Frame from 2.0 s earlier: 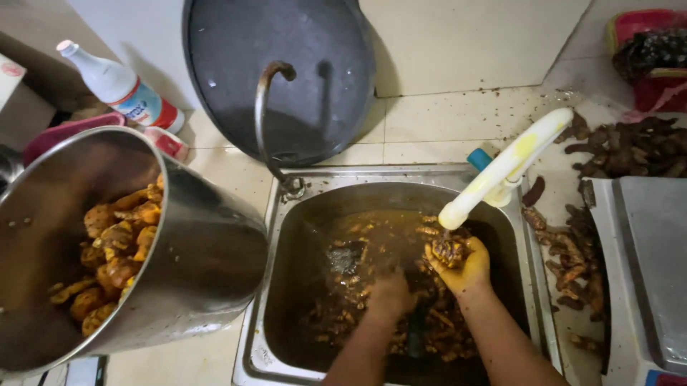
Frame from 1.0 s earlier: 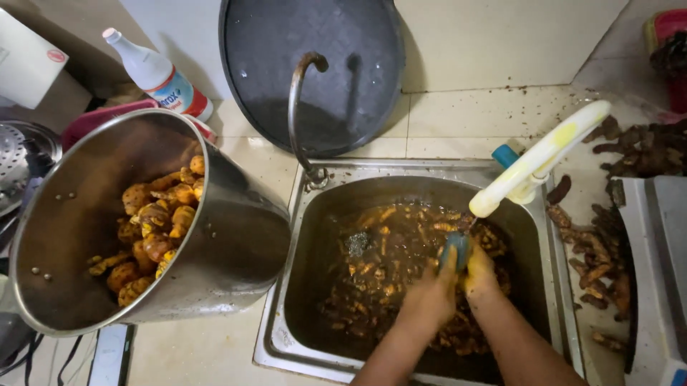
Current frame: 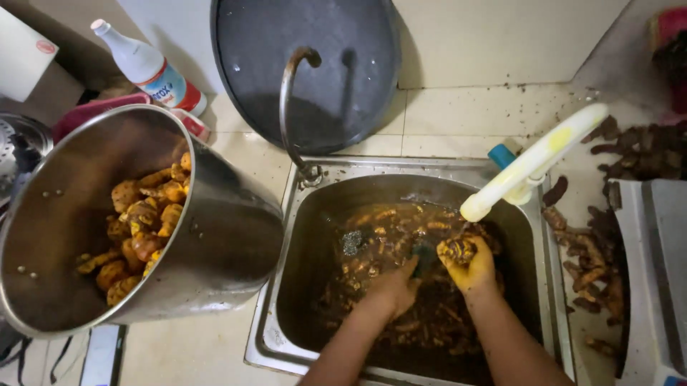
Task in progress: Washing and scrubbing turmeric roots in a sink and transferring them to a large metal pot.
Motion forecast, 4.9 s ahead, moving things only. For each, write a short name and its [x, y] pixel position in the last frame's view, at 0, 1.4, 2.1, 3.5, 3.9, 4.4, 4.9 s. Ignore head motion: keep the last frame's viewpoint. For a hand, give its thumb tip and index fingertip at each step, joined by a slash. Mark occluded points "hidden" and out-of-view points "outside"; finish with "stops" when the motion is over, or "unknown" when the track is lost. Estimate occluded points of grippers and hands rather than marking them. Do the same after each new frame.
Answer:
knobby turmeric root: [457, 251] [462, 239] [471, 242] [469, 226] [467, 237] [471, 236] [455, 247]
teal scrub brush with yellowed bristles: [421, 261] [419, 269] [446, 229] [451, 250] [403, 277] [451, 233] [414, 243]
left hand: [420, 285]/[416, 260] [385, 308]/[416, 268] [446, 258]/[442, 223] [449, 288]/[447, 243] [394, 306]/[400, 279] [446, 279]/[446, 231] [411, 261]/[406, 243]
right hand: [464, 232]/[462, 234] [485, 223]/[471, 225] [461, 230]/[453, 234] [466, 223]/[463, 213] [473, 227]/[469, 221] [466, 233]/[465, 225] [462, 226]/[463, 226]

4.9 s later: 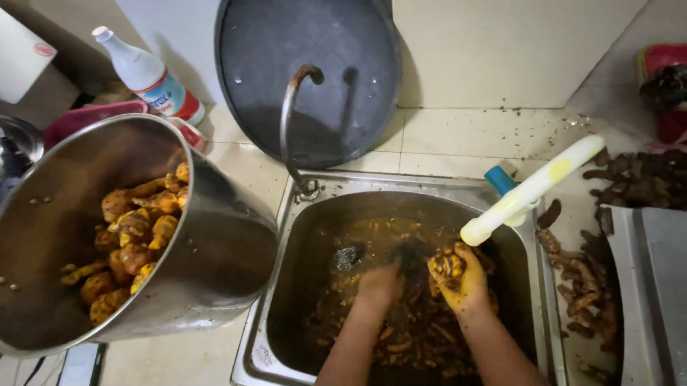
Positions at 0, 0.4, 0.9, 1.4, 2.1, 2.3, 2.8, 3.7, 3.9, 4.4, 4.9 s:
knobby turmeric root: [448, 266] [446, 266] [429, 256] [430, 253] [447, 260] [447, 259] [434, 252] [445, 262] [445, 260] [445, 264] [440, 256]
teal scrub brush with yellowed bristles: [407, 261] hidden hidden hidden [406, 270] [403, 279] [401, 248] [415, 263] [418, 263] [400, 274] [400, 246]
left hand: [404, 279]/[399, 260] [418, 266]/[416, 250] [414, 259]/[414, 244] [427, 267]/[417, 243] [413, 285]/[393, 263] [415, 282]/[394, 265] [410, 247]/[400, 231] [425, 275]/[417, 249] [426, 273]/[419, 245] [420, 276]/[423, 246] [414, 256]/[400, 235]
right hand: [455, 245]/[455, 245] [451, 249]/[445, 246] [444, 251]/[434, 239] [442, 263]/[437, 244] [454, 249]/[456, 248] [460, 241]/[446, 246] [433, 261]/[429, 241] [428, 267]/[435, 248] [428, 265]/[435, 243] [430, 271]/[436, 248] [438, 272]/[436, 240]

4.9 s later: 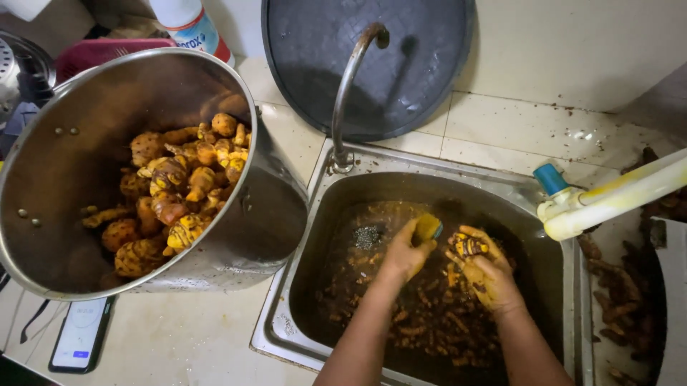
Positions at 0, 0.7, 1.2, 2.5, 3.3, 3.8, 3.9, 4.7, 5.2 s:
teal scrub brush with yellowed bristles: [425, 232] [415, 258] [375, 265] [441, 262] [434, 245] [430, 235] [430, 234] [440, 248] [440, 241]
left hand: [440, 243]/[424, 220] [441, 266]/[452, 237] [407, 258]/[402, 225] [458, 266]/[446, 241] [406, 272]/[400, 246] [424, 243]/[415, 227] [422, 243]/[418, 228] [440, 263]/[442, 234] [446, 253]/[435, 229]
right hand: [464, 261]/[464, 230] [456, 262]/[459, 238] [463, 254]/[462, 224] [459, 249]/[469, 217] [468, 243]/[453, 225] [472, 237]/[463, 226] [487, 233]/[474, 227] [454, 250]/[463, 215] [454, 244]/[463, 223]

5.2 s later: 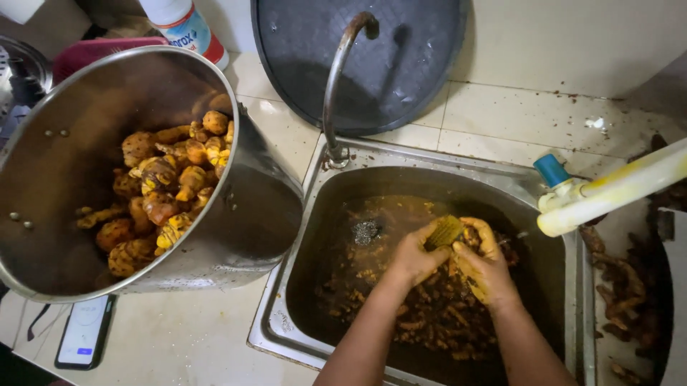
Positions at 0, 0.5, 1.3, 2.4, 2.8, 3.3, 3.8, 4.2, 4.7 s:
knobby turmeric root: [469, 236] [470, 231] [480, 260] [481, 240] [468, 247] [460, 246] stops
teal scrub brush with yellowed bristles: [440, 236] [444, 241] [439, 263] [472, 257] [433, 261] [423, 276] stops
steel wool scourer: [365, 232] [365, 232] [365, 232] [365, 232] [365, 232] [397, 234] [433, 247] [435, 253] [433, 256]
left hand: [445, 249]/[435, 224] [448, 260]/[444, 234] [459, 268]/[469, 239] [470, 268]/[476, 243] [420, 265]/[429, 252] [410, 243]/[408, 228] [440, 248]/[433, 226] [432, 250]/[430, 235] [433, 252]/[426, 241]
right hand: [453, 240]/[463, 217] [471, 239]/[474, 208] [479, 228]/[467, 241] [473, 234]/[460, 234] [490, 227]/[472, 230] [476, 231]/[470, 229] [460, 238]/[457, 229] [462, 240]/[457, 227] [448, 258]/[455, 237]

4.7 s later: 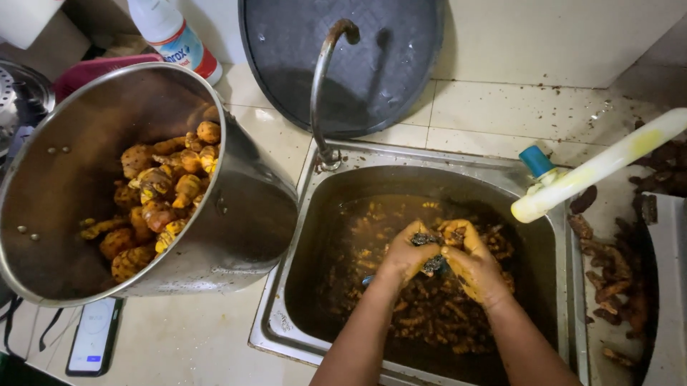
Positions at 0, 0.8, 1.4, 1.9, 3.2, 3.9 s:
knobby turmeric root: [452, 236] [463, 237] [453, 231] [462, 234] [468, 236] [462, 242]
steel wool scourer: [428, 250] [429, 234] [429, 232] [434, 234] [437, 236] hidden
left hand: [428, 246]/[422, 236] [436, 226]/[425, 216] [440, 246]/[440, 222] [441, 254]/[432, 224] [451, 254]/[444, 225] [431, 254]/[424, 249]
right hand: [442, 251]/[448, 230] [490, 226]/[470, 219] [448, 248]/[451, 221] [450, 248]/[463, 228] [454, 241]/[467, 225] [489, 220]/[466, 226]

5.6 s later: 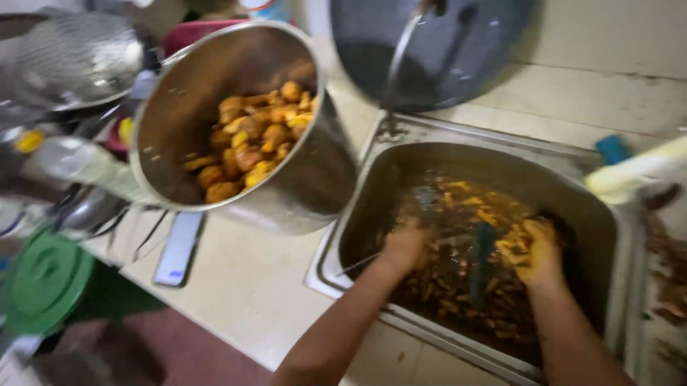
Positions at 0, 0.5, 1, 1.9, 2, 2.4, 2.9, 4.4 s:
knobby turmeric root: [515, 244] [519, 251] [515, 241] [530, 239] [534, 237] [565, 233] [571, 224] [580, 207]
thin pale stick: [363, 262] [416, 269] [420, 265] [428, 255] [428, 254] [422, 271] [429, 244] hidden
left hand: [437, 255]/[436, 237] [494, 257]/[490, 250] [488, 220]/[498, 218] [499, 250]/[511, 240] [501, 247]/[516, 240] [527, 236]/[531, 234] [546, 231]/[552, 233] [561, 221]/[566, 224]
right hand: [525, 222]/[530, 219] [524, 236]/[532, 229] [527, 242]/[524, 219] [514, 244]/[532, 227] [515, 242]/[535, 226] [542, 233]/[577, 229] [558, 242]/[590, 207] [569, 224]/[589, 203]

